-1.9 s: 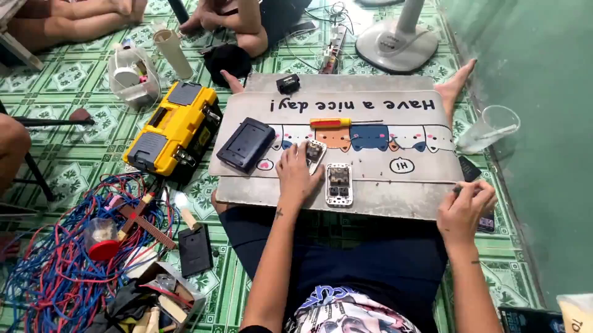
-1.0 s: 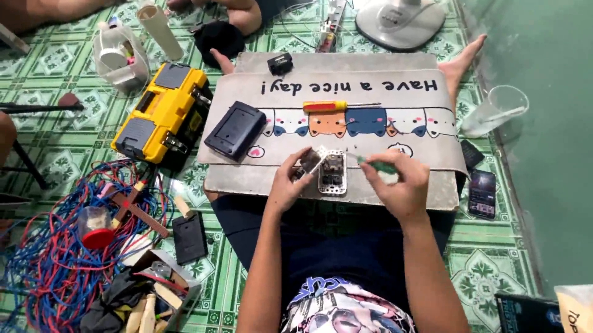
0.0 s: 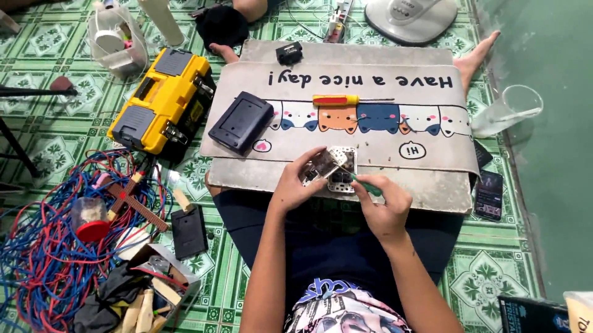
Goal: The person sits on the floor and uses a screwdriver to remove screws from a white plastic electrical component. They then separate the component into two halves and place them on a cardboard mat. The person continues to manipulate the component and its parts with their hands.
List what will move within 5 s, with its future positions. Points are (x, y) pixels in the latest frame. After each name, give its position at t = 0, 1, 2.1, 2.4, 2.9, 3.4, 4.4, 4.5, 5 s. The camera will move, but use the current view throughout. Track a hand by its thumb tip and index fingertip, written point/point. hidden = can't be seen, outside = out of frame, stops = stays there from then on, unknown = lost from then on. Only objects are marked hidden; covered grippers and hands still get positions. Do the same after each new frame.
green-handled screwdriver: (362, 183) (349, 187) (350, 184) (350, 182) (346, 183) stops
right hand: (353, 179)/(357, 177) (343, 187)/(341, 188) (350, 188)/(351, 184) (353, 193)/(350, 186) (348, 196)/(349, 190) (350, 196)/(349, 188) (349, 197)/(350, 188) (344, 206)/(354, 190) (355, 196)/(354, 190)

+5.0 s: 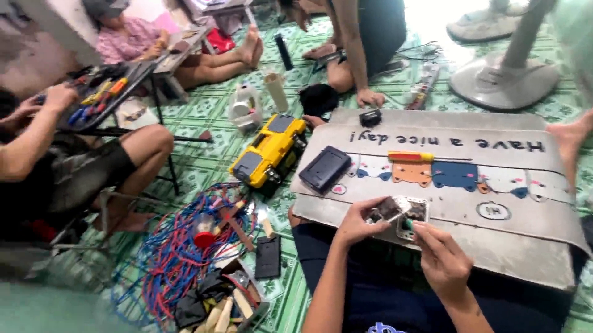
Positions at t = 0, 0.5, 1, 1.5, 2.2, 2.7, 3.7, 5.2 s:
right hand: (417, 234)/(416, 227) (413, 237)/(418, 231) (420, 235)/(416, 226) (421, 234)/(422, 221) (408, 232)/(413, 223) (411, 236)/(411, 223) (413, 230)/(417, 222) (413, 224)/(409, 215)

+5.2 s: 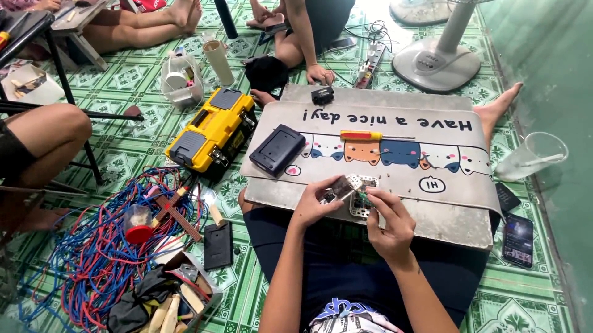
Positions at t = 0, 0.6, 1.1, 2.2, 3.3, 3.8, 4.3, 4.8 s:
white plastic electrical socket: (338, 190) (339, 190) (339, 190) (339, 189) (363, 199) (349, 191) (352, 150) (396, 175)
green-handled screwdriver: (365, 198) (364, 198) (366, 200) (367, 200) hidden hidden (493, 153) (454, 219)
left hand: (345, 205)/(340, 175) (345, 204)/(341, 174) (346, 205)/(343, 175) (347, 204)/(342, 174) (376, 219)/(364, 179) (362, 206)/(346, 173) (367, 168)/(349, 128) (406, 198)/(397, 154)
right hand: (372, 203)/(369, 194) (365, 205)/(366, 201) (371, 208)/(371, 202) (369, 206)/(364, 204) (382, 200)/(384, 200) (398, 188)/(400, 187) (481, 156)/(507, 131) (457, 231)/(481, 231)

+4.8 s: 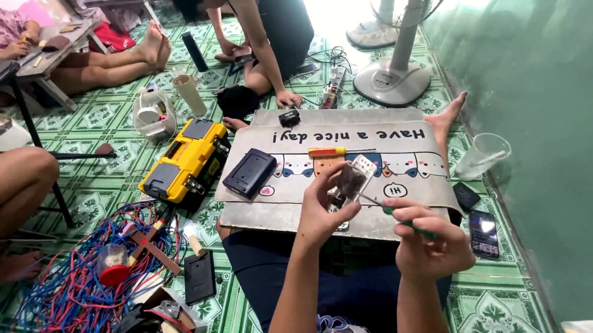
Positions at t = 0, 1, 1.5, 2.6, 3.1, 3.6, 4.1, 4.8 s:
white plastic electrical socket: (350, 183) (344, 186) (341, 186) (346, 191) (344, 190) (339, 189) stops
green-handled screwdriver: (397, 216) (392, 225) (394, 214) (394, 233) (389, 233) (383, 223) (389, 234) (384, 228)
left hand: (360, 202)/(349, 164) (360, 207)/(339, 165) (364, 204)/(334, 173) (370, 212)/(336, 175) (367, 211)/(335, 173) (362, 208)/(332, 171) stops
right hand: (400, 225)/(420, 223) (389, 240)/(418, 233) (394, 214)/(409, 211) (401, 241)/(420, 234) (403, 254)/(414, 237) (412, 240)/(410, 234) (400, 252)/(422, 239) (396, 244)/(413, 237)

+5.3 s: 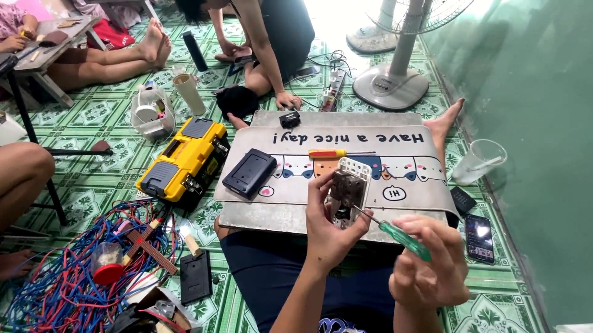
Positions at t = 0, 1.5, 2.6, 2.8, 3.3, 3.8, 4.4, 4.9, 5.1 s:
white plastic electrical socket: (347, 191) (341, 189) (341, 188) (344, 188) (346, 188) (354, 189) (358, 192) stops
green-handled screwdriver: (392, 231) (386, 223) (385, 219) (384, 217) (390, 216) hidden hidden hidden hidden
left hand: (371, 212)/(340, 176) (363, 206)/(332, 174) (364, 203)/(333, 170) (365, 204)/(336, 170) (364, 204)/(339, 172) (374, 208)/(346, 170) (375, 211)/(348, 172) (373, 213)/(356, 172) (374, 212)/(356, 172)
right hand: (408, 257)/(427, 230) (397, 238)/(414, 235) (402, 233)/(418, 226) (414, 242)/(411, 232) (412, 227)/(414, 225) (372, 204)/(373, 202) (373, 206)/(376, 205) (378, 208)/(378, 206) (378, 208)/(378, 207)

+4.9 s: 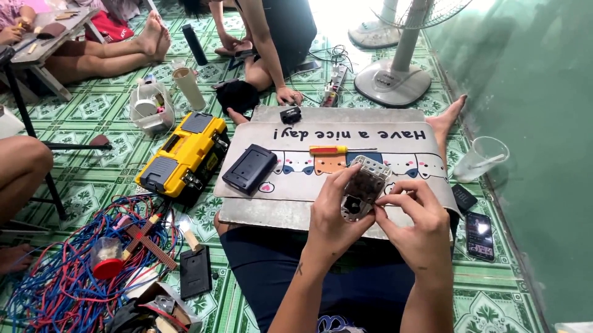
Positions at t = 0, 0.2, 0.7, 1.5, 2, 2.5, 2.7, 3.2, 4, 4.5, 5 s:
white plastic electrical socket: (364, 188) (364, 188) (361, 186) (315, 169) (321, 172) (347, 178) (357, 182) (362, 185) (363, 189) (357, 183) (361, 184)
green-handled screwdriver: hidden hidden hidden hidden hidden (438, 214) (412, 219) (399, 214) (403, 215) (397, 217) (402, 214)
left hand: (374, 208)/(358, 167) (376, 207)/(358, 166) (372, 205)/(354, 167) (340, 185)/(294, 152) (342, 191)/(307, 153) (359, 205)/(342, 151) (366, 213)/(352, 157) (373, 214)/(354, 157) (360, 211)/(355, 159) (372, 209)/(344, 153) (378, 210)/(349, 154)
right hand: (380, 203)/(380, 201) (380, 203)/(380, 202) (377, 200)/(379, 197) (377, 194)/(378, 194) (377, 194)/(374, 189) (442, 220)/(465, 221) (421, 226)/(443, 224) (406, 218)/(425, 217) (412, 218)/(432, 220) (403, 227)/(416, 221) (415, 210)/(440, 200)

